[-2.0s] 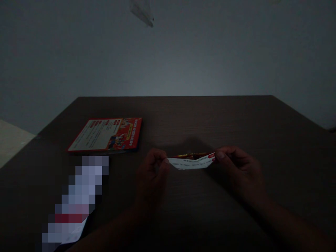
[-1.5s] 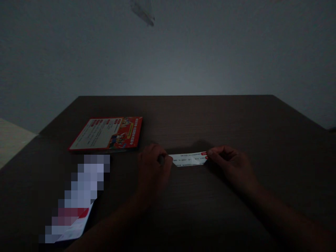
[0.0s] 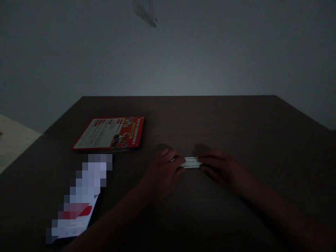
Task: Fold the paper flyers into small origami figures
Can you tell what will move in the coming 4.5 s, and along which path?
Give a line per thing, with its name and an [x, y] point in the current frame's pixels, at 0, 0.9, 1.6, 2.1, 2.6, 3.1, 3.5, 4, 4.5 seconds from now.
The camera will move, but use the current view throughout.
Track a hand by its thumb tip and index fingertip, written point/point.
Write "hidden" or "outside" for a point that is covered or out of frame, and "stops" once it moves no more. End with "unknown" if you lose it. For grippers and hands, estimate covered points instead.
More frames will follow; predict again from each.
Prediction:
red and white origami paper boat: [190, 162] [191, 172] [195, 177] [197, 178] [199, 177] [198, 179] [199, 179] [198, 175] [197, 175]
left hand: [183, 169]/[187, 165] [193, 177]/[195, 172] [194, 179]/[199, 181] [195, 180]/[199, 180] [197, 179]/[200, 180] [195, 179]/[196, 180] [196, 180]/[195, 181] [196, 181]/[193, 176] [195, 182]/[193, 176]
right hand: [204, 169]/[196, 164] [206, 175]/[199, 170] [209, 179]/[203, 177] [208, 181]/[203, 179] [207, 180]/[202, 179] [206, 178]/[202, 179] [205, 178]/[201, 180] [202, 180]/[199, 176] [204, 180]/[201, 178]

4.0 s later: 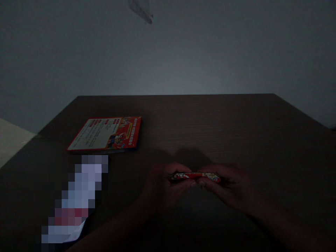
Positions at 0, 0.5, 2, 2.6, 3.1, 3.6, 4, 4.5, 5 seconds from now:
red and white origami paper boat: [195, 176] [194, 177] [199, 174] [199, 175] [202, 178] [202, 181] [201, 179] [194, 166] [198, 168]
left hand: [194, 182]/[191, 177] [193, 184]/[191, 177] [190, 176]/[188, 182] [189, 174]/[189, 179] [195, 180]/[198, 171] [196, 183]/[193, 184] [192, 178]/[197, 185] [182, 171]/[193, 169] [194, 184]/[204, 178]
right hand: [200, 182]/[197, 178] [201, 182]/[199, 180] [197, 178]/[191, 156] [197, 179]/[190, 155] [197, 181]/[191, 156] [199, 187]/[193, 161] [196, 183]/[196, 163] [203, 175]/[199, 166] [205, 176]/[200, 172]

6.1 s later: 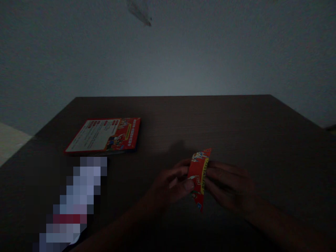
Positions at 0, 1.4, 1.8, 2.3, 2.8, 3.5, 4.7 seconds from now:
red and white origami paper boat: [198, 176] [199, 179] [198, 178] [195, 175] [184, 160] [173, 146] [164, 141]
left hand: [193, 183]/[203, 177] [190, 177]/[203, 179] [191, 175]/[202, 177] [187, 171]/[190, 173] [175, 158]/[176, 162] [170, 159]/[173, 148] [162, 166]/[158, 150]
right hand: [203, 178]/[199, 177] [204, 182]/[197, 184] [203, 181]/[194, 182] [198, 180]/[193, 176] [194, 199]/[192, 182] [182, 172]/[180, 170] [165, 164]/[163, 158]

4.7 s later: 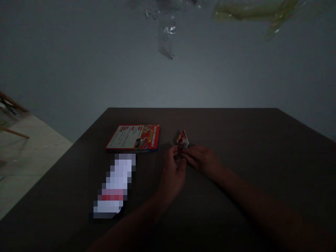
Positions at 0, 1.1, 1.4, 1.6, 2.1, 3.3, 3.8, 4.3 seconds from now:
colorful paper flyer: [134, 137] [134, 137] [133, 136] [134, 136] [133, 134] [197, 169] [203, 165] [198, 159]
left hand: [183, 158]/[180, 147] [156, 150]/[156, 148] [152, 147]/[154, 150] [152, 144]/[151, 147] [150, 137]/[148, 141] [199, 193]/[199, 187] [199, 180]/[206, 177] [189, 161]/[186, 160]
right hand: [185, 158]/[182, 154] [188, 150]/[191, 151] [190, 150]/[197, 152] [191, 150]/[198, 151] [193, 147]/[199, 151] [224, 184]/[219, 180] [230, 154]/[228, 145] [220, 165]/[218, 167]

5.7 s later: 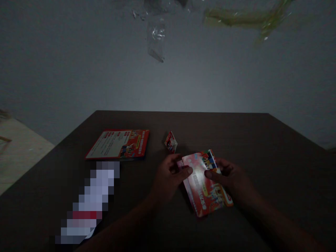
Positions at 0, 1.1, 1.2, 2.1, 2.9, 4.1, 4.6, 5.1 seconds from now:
left hand: [192, 169]/[185, 157] [190, 170]/[192, 171] [191, 170]/[192, 171] [190, 169]/[192, 171] [191, 169]/[193, 169] [191, 169]/[194, 170] [198, 179]/[196, 173] [198, 178]/[194, 169]
right hand: [205, 174]/[204, 166] [204, 175]/[205, 167] [204, 175]/[205, 167] [204, 176]/[205, 168] [205, 176]/[206, 168] [204, 175]/[205, 168] [205, 175]/[207, 167] [202, 180]/[204, 172]

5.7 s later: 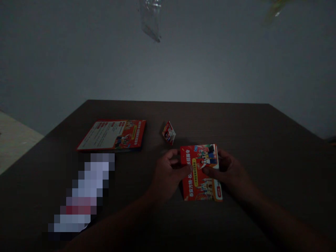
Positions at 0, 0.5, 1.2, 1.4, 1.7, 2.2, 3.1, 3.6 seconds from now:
colorful paper flyer: [201, 172] [200, 171] [199, 171] [199, 172] [196, 170] [196, 170] [196, 168] [194, 165]
left hand: [194, 166]/[186, 154] [193, 165]/[185, 153] [190, 163]/[182, 152] [191, 163]/[181, 153] [189, 162]/[181, 153] [189, 161]/[181, 153] [188, 161]/[180, 153] [187, 160]/[178, 152]
right hand: [204, 169]/[205, 156] [208, 165]/[208, 152] [212, 165]/[212, 153] [213, 166]/[212, 157] [211, 165]/[208, 161] [211, 165]/[208, 170] [212, 166]/[210, 173] [212, 169]/[211, 177]

